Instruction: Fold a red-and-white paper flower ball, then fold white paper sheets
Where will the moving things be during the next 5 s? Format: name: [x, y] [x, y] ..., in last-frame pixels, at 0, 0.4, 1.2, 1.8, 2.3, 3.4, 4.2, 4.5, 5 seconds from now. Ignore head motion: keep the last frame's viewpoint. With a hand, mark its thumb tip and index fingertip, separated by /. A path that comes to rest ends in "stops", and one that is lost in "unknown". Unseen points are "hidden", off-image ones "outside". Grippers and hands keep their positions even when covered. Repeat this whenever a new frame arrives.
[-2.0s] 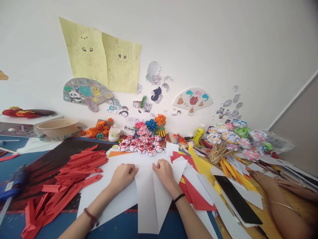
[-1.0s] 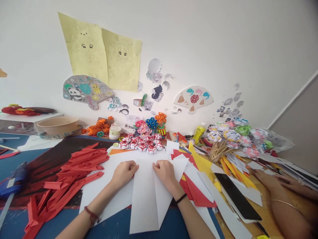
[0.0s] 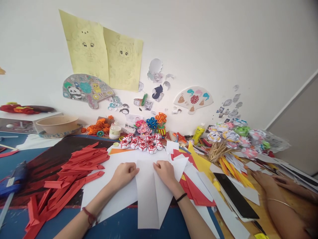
white rectangular paper strip: [147, 193] [144, 190] [147, 188] [149, 190] [146, 186] [145, 183] [148, 180] stops
white paper folded into a triangle: [166, 187] [164, 185] [165, 183] [166, 180] [164, 180] [165, 178] [166, 175] stops

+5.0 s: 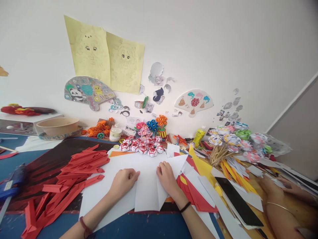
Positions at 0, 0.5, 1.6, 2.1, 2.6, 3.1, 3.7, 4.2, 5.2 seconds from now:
white rectangular paper strip: [147, 183] [147, 183] [147, 185] [144, 186] [144, 185] [145, 186] [146, 187] [148, 189] [149, 189]
white paper folded into a triangle: [167, 178] [167, 178] [166, 180] [166, 181] [165, 182] [165, 183] [165, 184] [167, 185] [168, 185]
right hand: [160, 168]/[159, 172] [160, 168]/[159, 173] [158, 170]/[158, 176] [161, 161]/[153, 162] [173, 156]/[153, 158] [169, 158]/[150, 162] [171, 156]/[151, 166] [160, 170]/[157, 153] [163, 171]/[171, 145]

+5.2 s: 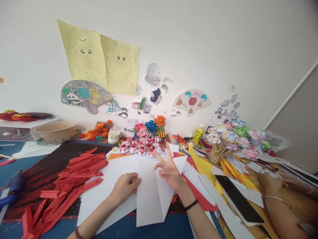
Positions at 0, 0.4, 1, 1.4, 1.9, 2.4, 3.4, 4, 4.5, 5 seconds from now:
right hand: [162, 171]/[169, 145] [162, 172]/[167, 145] [164, 174]/[162, 148] [164, 175]/[161, 149] [162, 177]/[156, 154] [173, 153]/[174, 169] [173, 154]/[174, 171] [157, 171]/[158, 177] [158, 169]/[158, 175] [158, 169]/[158, 174]

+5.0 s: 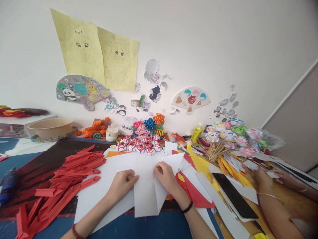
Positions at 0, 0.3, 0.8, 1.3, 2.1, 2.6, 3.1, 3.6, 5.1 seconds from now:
white paper folded into a triangle: [164, 178] [164, 177] [163, 174] [162, 172] [162, 171] [161, 172] [162, 171] [161, 170] [163, 172]
left hand: [139, 175]/[132, 184] [137, 177]/[130, 184] [137, 173]/[130, 182] [138, 175]/[128, 185] [138, 178]/[127, 188] [139, 187]/[126, 194] [139, 187]/[126, 195] [140, 185]/[127, 194] [138, 195]/[123, 202]
right hand: [157, 167]/[157, 172] [155, 169]/[154, 172] [157, 169]/[158, 175] [155, 184]/[158, 183] [155, 187]/[158, 184] [155, 195]/[157, 187] [155, 196]/[157, 186] [155, 201]/[156, 186] [155, 204]/[156, 186]

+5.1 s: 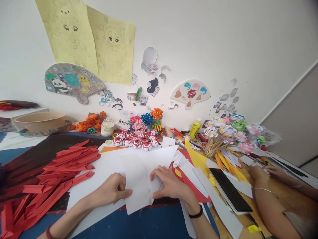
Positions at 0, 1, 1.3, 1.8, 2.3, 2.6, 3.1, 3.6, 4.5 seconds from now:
white rectangular paper strip: [137, 183] [136, 185] [136, 185] [133, 180] [128, 173] [128, 169] [130, 173] [132, 180] [133, 179]
left hand: [132, 191]/[117, 198] [132, 195]/[120, 194] [130, 196]/[118, 196] [129, 185]/[117, 194] [123, 169]/[112, 187] [124, 170]/[114, 183] [126, 175]/[113, 188] [126, 186]/[118, 202] [123, 170]/[114, 184]
right hand: [150, 200]/[152, 182] [151, 208]/[153, 182] [151, 210]/[153, 183] [151, 205]/[154, 185] [155, 194]/[154, 195] [159, 183]/[158, 187] [157, 184]/[153, 186] [144, 191]/[144, 192] [148, 183]/[152, 191]

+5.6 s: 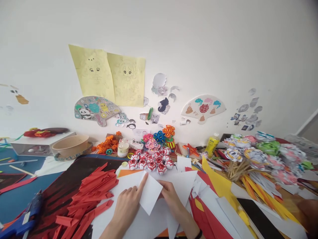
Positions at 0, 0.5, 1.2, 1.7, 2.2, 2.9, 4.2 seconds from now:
left hand: [131, 196]/[145, 175] [128, 198]/[141, 175] [135, 194]/[150, 180] [134, 195]/[150, 181] [144, 201]/[151, 181] [144, 192]/[140, 178] [142, 191]/[141, 180]
right hand: [156, 182]/[149, 184] [157, 181]/[154, 185] [157, 183]/[152, 185] [158, 181]/[152, 185] [159, 182]/[158, 184] [160, 185]/[158, 182] [157, 188]/[157, 191]

